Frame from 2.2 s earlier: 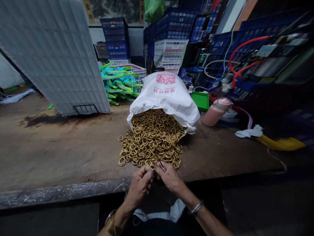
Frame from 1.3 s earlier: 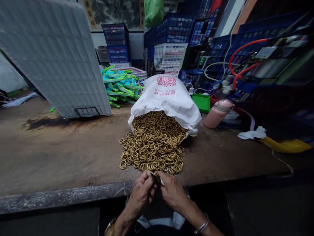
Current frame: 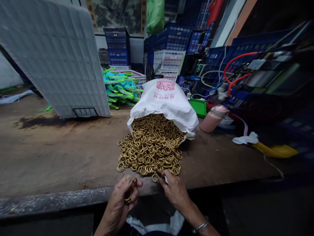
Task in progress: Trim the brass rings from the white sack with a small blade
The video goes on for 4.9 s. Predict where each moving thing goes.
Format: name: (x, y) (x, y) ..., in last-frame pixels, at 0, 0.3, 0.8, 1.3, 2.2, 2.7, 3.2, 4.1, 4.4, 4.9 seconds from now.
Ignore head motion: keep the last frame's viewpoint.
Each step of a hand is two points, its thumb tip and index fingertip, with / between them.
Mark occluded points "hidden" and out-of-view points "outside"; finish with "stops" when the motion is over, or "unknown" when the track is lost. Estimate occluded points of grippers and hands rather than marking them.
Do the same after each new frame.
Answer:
small blade with white-wrapped handle: (163, 177) (159, 176) (156, 177) (160, 173) (166, 177) (165, 177) (162, 177) (154, 181) (149, 177) (153, 171)
small bunch of brass rings: (129, 195) (128, 192) (133, 195) hidden hidden hidden hidden hidden (138, 201) (133, 190)
brass ring: (155, 178) (155, 178) (154, 180) (157, 177) (158, 174) (157, 177) (156, 179) (150, 185) (142, 188) hidden
left hand: (132, 177)/(137, 184) (131, 175)/(134, 175) (140, 179)/(139, 185) (145, 183)/(145, 182) (156, 175)/(156, 179) (158, 178)/(158, 183) (155, 178)/(154, 184) (151, 185)/(150, 193) (141, 184)/(145, 190) (136, 174)/(137, 179)
right hand: (162, 178)/(162, 177) (162, 179)/(160, 177) (163, 182)/(156, 175) (161, 175)/(159, 173) (160, 174)/(161, 178) (158, 173)/(159, 180) (161, 177)/(157, 180) (164, 186)/(157, 181) (158, 182)/(151, 171) (156, 173)/(150, 169)

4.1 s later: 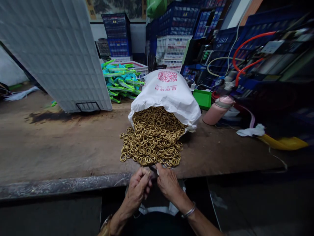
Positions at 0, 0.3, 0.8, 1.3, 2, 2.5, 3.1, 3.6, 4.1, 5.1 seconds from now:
small blade with white-wrapped handle: (155, 170) (150, 167) (153, 161) (157, 159) (157, 156) (150, 165) (155, 161) (147, 154) (158, 151) (159, 152)
small bunch of brass rings: hidden (138, 187) (134, 177) hidden hidden hidden hidden (135, 175) hidden hidden
brass ring: (150, 173) (142, 176) hidden hidden hidden hidden hidden hidden hidden hidden
brass ring: hidden hidden hidden hidden hidden hidden hidden hidden (152, 154) (149, 160)
left hand: (151, 174)/(149, 181) (141, 172)/(145, 178) (136, 164)/(138, 168) (146, 160)/(147, 163) (145, 163)/(145, 167) (143, 161)/(143, 166) (144, 165)/(143, 170) (138, 161)/(141, 161) (142, 158)/(143, 160) (148, 158)/(148, 163)
right hand: (163, 175)/(157, 170) (158, 171)/(151, 161) (156, 163)/(150, 159) (150, 160)/(151, 166) (149, 159)/(151, 164) (156, 170)/(149, 167) (161, 165)/(155, 162) (154, 156)/(149, 152) (152, 151)/(152, 154) (149, 155)/(152, 160)

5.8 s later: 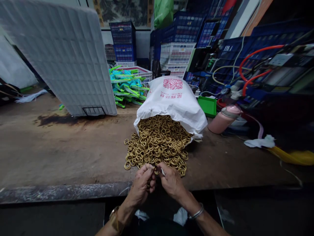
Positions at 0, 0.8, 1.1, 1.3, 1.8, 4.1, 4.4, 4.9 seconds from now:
small blade with white-wrapped handle: (160, 170) (161, 154) (160, 153) (166, 153) (168, 159) (161, 172) (174, 171) (168, 182)
brass ring: hidden hidden hidden (163, 156) (157, 166) hidden hidden hidden
brass ring: hidden hidden hidden hidden hidden (158, 164) (161, 174) (158, 182)
left hand: (152, 167)/(153, 172) (152, 170)/(154, 176) (149, 169)/(152, 172) (152, 168)/(152, 171) (157, 174)/(159, 168) (160, 200)/(161, 202) (159, 187)/(157, 180) (157, 185)/(158, 187)
right hand: (161, 171)/(158, 173) (165, 156)/(162, 152) (164, 155)/(160, 152) (164, 153)/(162, 154) (160, 163)/(160, 162) (163, 175)/(158, 172) (165, 171)/(164, 175) (159, 179)/(160, 182)

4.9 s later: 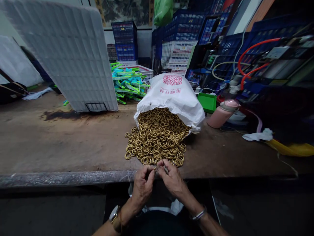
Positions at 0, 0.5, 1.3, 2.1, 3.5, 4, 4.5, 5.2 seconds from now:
small blade with white-wrapped handle: (165, 168) (169, 165) (159, 168) (151, 165) (163, 166) (170, 163) (166, 169) (161, 179)
brass ring: (156, 169) (161, 173) (159, 179) hidden hidden hidden hidden hidden
brass ring: hidden hidden hidden (146, 167) (156, 169) (161, 173) (159, 175) (155, 177)
left hand: (154, 171)/(156, 174) (161, 172)/(160, 177) (159, 182)/(158, 190) (148, 205)/(149, 202) (155, 200)/(160, 194) (153, 178)/(152, 181) (161, 177)/(160, 183) (157, 174)/(155, 181)
right hand: (157, 166)/(158, 170) (163, 165)/(161, 171) (165, 173)/(159, 169) (151, 167)/(149, 164) (158, 166)/(157, 164) (163, 169)/(162, 169) unknown

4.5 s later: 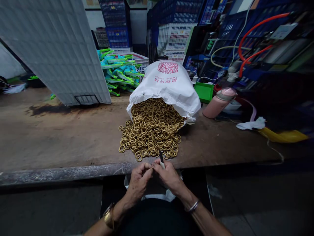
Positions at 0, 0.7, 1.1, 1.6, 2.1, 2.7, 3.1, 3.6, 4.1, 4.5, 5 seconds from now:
small blade with white-wrapped handle: (160, 161) (155, 170) (155, 164) (152, 146) (156, 147) (159, 152) (163, 153) (153, 160) (149, 146) (149, 146) (150, 151)
brass ring: (152, 167) (148, 169) (152, 176) (138, 183) hidden hidden hidden hidden (137, 176) (137, 171) hidden
brass ring: hidden hidden hidden hidden hidden (152, 154) (154, 156) (146, 158) (139, 170) (139, 167) hidden
left hand: (155, 169)/(154, 174) (150, 166)/(149, 172) (150, 174)/(149, 182) (142, 168)/(144, 168) (144, 154)/(145, 156) (153, 155)/(153, 161) (152, 156)/(152, 163) (150, 158)/(149, 166) (142, 160)/(144, 163) (140, 155)/(142, 162) (143, 151)/(144, 153)

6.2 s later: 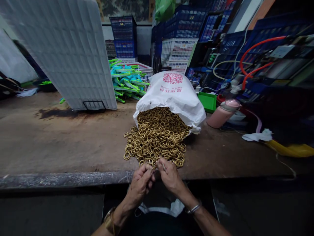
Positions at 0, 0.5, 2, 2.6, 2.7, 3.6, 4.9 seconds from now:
small blade with white-wrapped handle: (163, 167) (156, 171) (167, 159) (167, 162) (167, 168) (158, 169) (167, 163)
brass ring: hidden hidden (154, 164) (158, 170) (158, 170) (153, 183) hidden
left hand: (153, 168)/(152, 175) (153, 167)/(150, 175) (153, 163)/(153, 165) (157, 169)/(156, 178) (156, 169)/(156, 177) (153, 175)/(155, 185) (158, 164)/(156, 170)
right hand: (159, 166)/(157, 170) (163, 177)/(155, 171) (156, 162)/(157, 167) (159, 164)/(160, 171) (161, 166)/(160, 172) (166, 173)/(159, 164) (158, 158)/(160, 163)

